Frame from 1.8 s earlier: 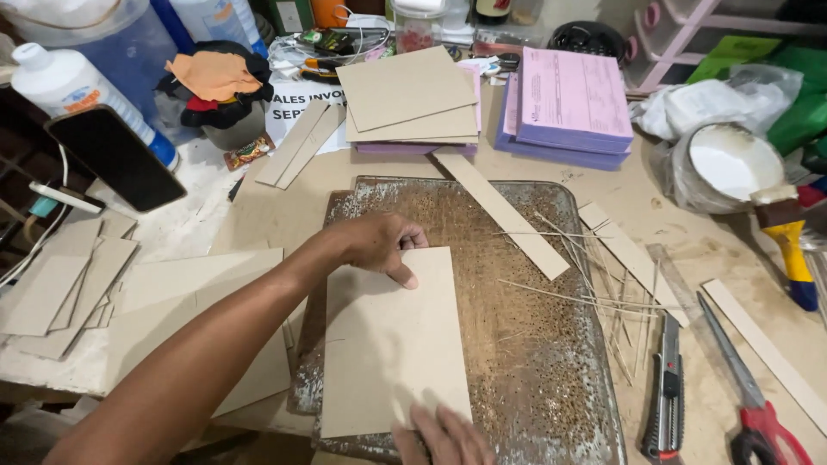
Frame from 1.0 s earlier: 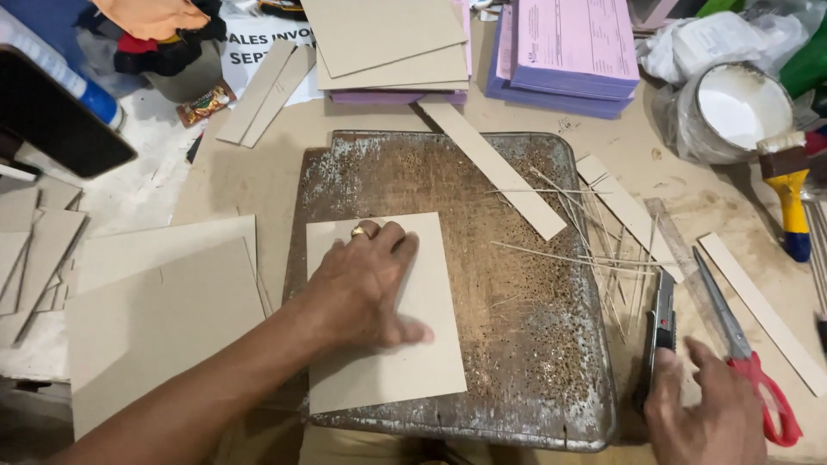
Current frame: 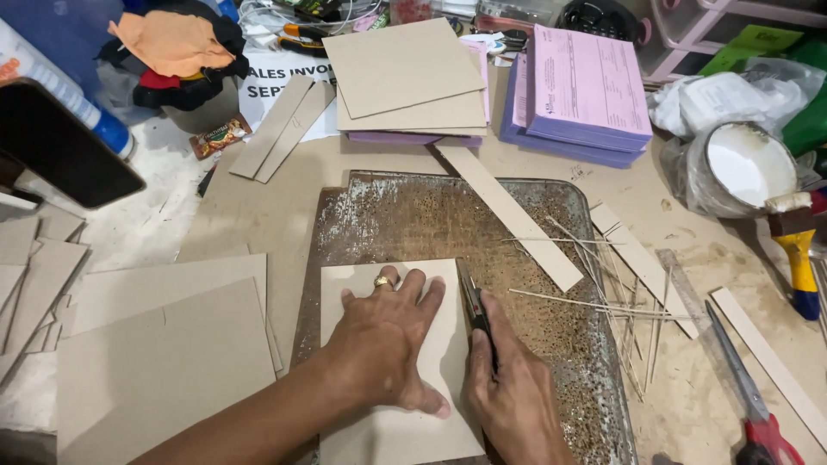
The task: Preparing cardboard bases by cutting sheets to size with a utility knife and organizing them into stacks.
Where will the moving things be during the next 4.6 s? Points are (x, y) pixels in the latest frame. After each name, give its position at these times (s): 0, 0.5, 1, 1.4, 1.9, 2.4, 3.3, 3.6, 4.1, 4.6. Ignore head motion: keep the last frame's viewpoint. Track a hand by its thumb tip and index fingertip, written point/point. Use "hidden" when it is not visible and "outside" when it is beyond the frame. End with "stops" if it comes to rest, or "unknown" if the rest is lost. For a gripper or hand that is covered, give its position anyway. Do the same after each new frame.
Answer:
utility knife: (477, 314) (474, 312) (483, 335) (491, 397) (489, 440) (484, 397) (474, 312) (475, 311) (486, 396) (482, 359)
right hand: (477, 338)/(487, 290) (474, 338)/(483, 287) (487, 355)/(485, 310) (493, 427)/(497, 369) outside/(492, 439) unknown

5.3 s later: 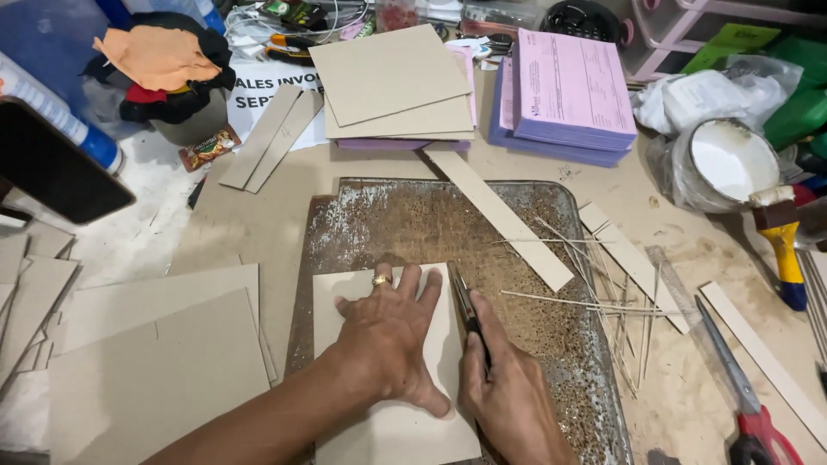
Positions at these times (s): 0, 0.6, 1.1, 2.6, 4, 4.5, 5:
utility knife: (468, 316) (466, 315) (466, 317) (554, 431) (468, 352) (493, 432) (487, 362)
right hand: (472, 345)/(479, 291) (466, 342)/(476, 289) (466, 343)/(475, 290) (548, 462)/(553, 402) (470, 379)/(468, 323) outside/(501, 425) (489, 395)/(496, 340)

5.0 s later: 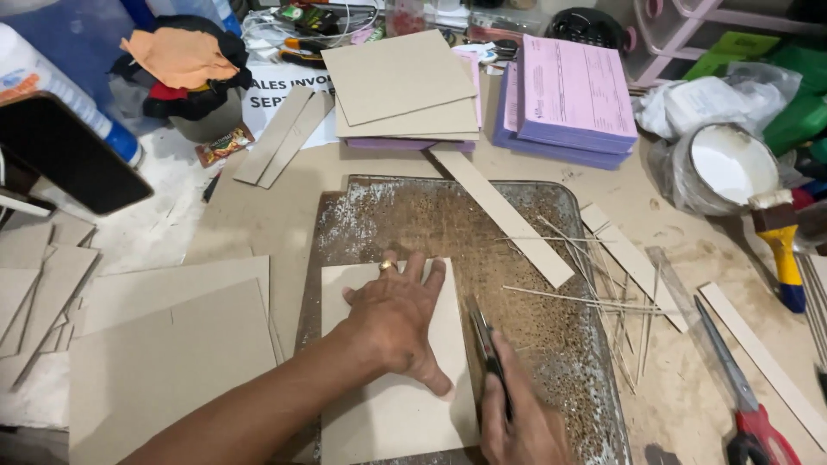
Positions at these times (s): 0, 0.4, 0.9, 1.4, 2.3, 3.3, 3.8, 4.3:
utility knife: (488, 351) (465, 304) (461, 303) (453, 302) (499, 367) (459, 309) (449, 307) (444, 306)
left hand: (455, 402)/(440, 262) (450, 401)/(440, 259) (447, 401)/(438, 260) (447, 400)/(438, 260) (450, 411)/(438, 267) (441, 404)/(435, 260) stops
right hand: (490, 382)/(497, 331) (471, 333)/(478, 282) (469, 335)/(477, 283) (463, 323)/(466, 279) (499, 384)/(504, 327) (470, 334)/(477, 284) (467, 335)/(475, 286) (460, 330)/(468, 283)

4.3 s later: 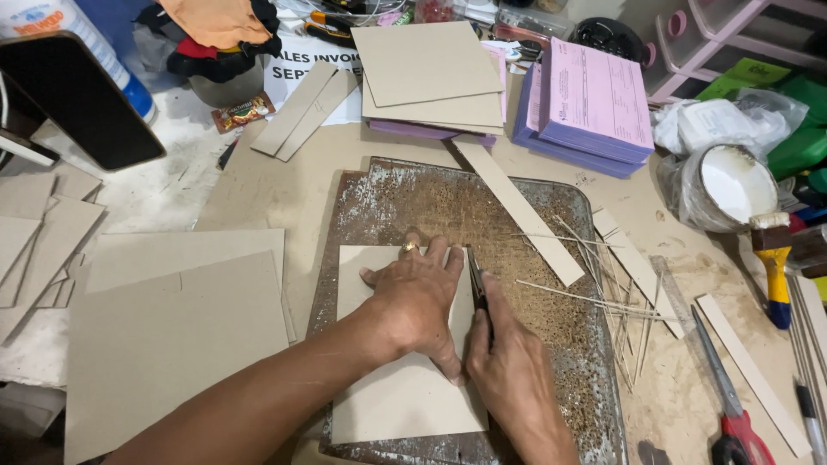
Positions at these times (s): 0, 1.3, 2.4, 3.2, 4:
utility knife: (479, 292) (718, 452) hidden outside hidden
cardboard template sheet: (407, 341) (416, 345) (404, 408) (398, 446) (619, 312)
left hand: (461, 386)/(460, 249) (439, 345)/(426, 243) (334, 368)/(341, 365) (307, 411)/(321, 367) (309, 404)/(312, 353)
right hand: (481, 319)/(490, 274) (694, 460)/(720, 426) (510, 387)/(514, 360) (483, 422)/(504, 371) (706, 374)/(694, 341)

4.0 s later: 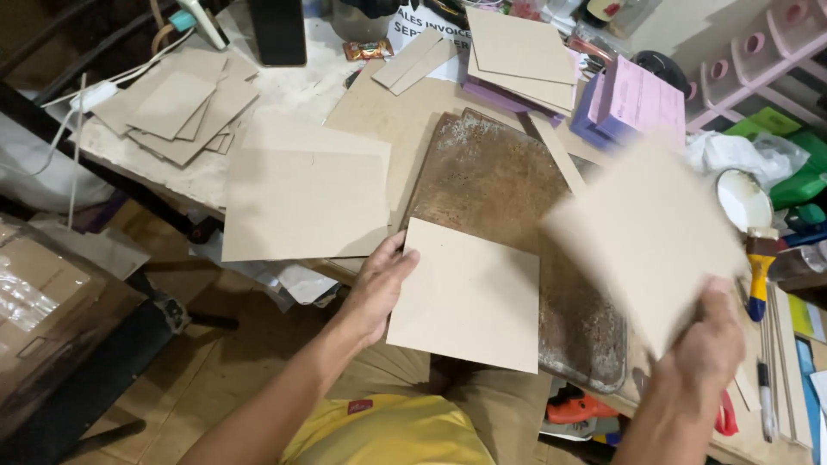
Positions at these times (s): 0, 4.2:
cardboard template sheet: (646, 243) (694, 294)
plain cardboard sheet: (465, 294) (534, 55)
pencil-marked cardboard sheet: (306, 204) (431, 245)
left hand: (414, 253)/(405, 232) (406, 178)/(412, 162)
right hand: (705, 283)/(698, 269) (643, 325)/(678, 338)

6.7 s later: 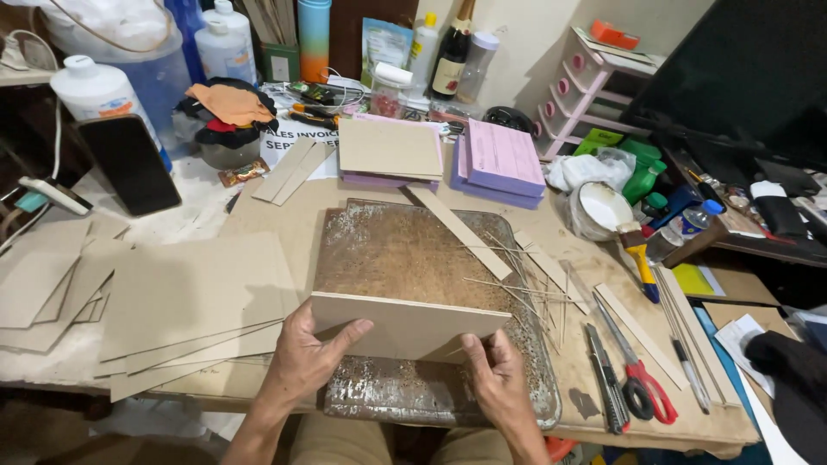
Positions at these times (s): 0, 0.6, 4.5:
left hand: (367, 326)/(337, 336) (369, 327)/(360, 302) (213, 232)/(203, 240)
right hand: (468, 341)/(481, 362) (494, 324)/(490, 313) unknown

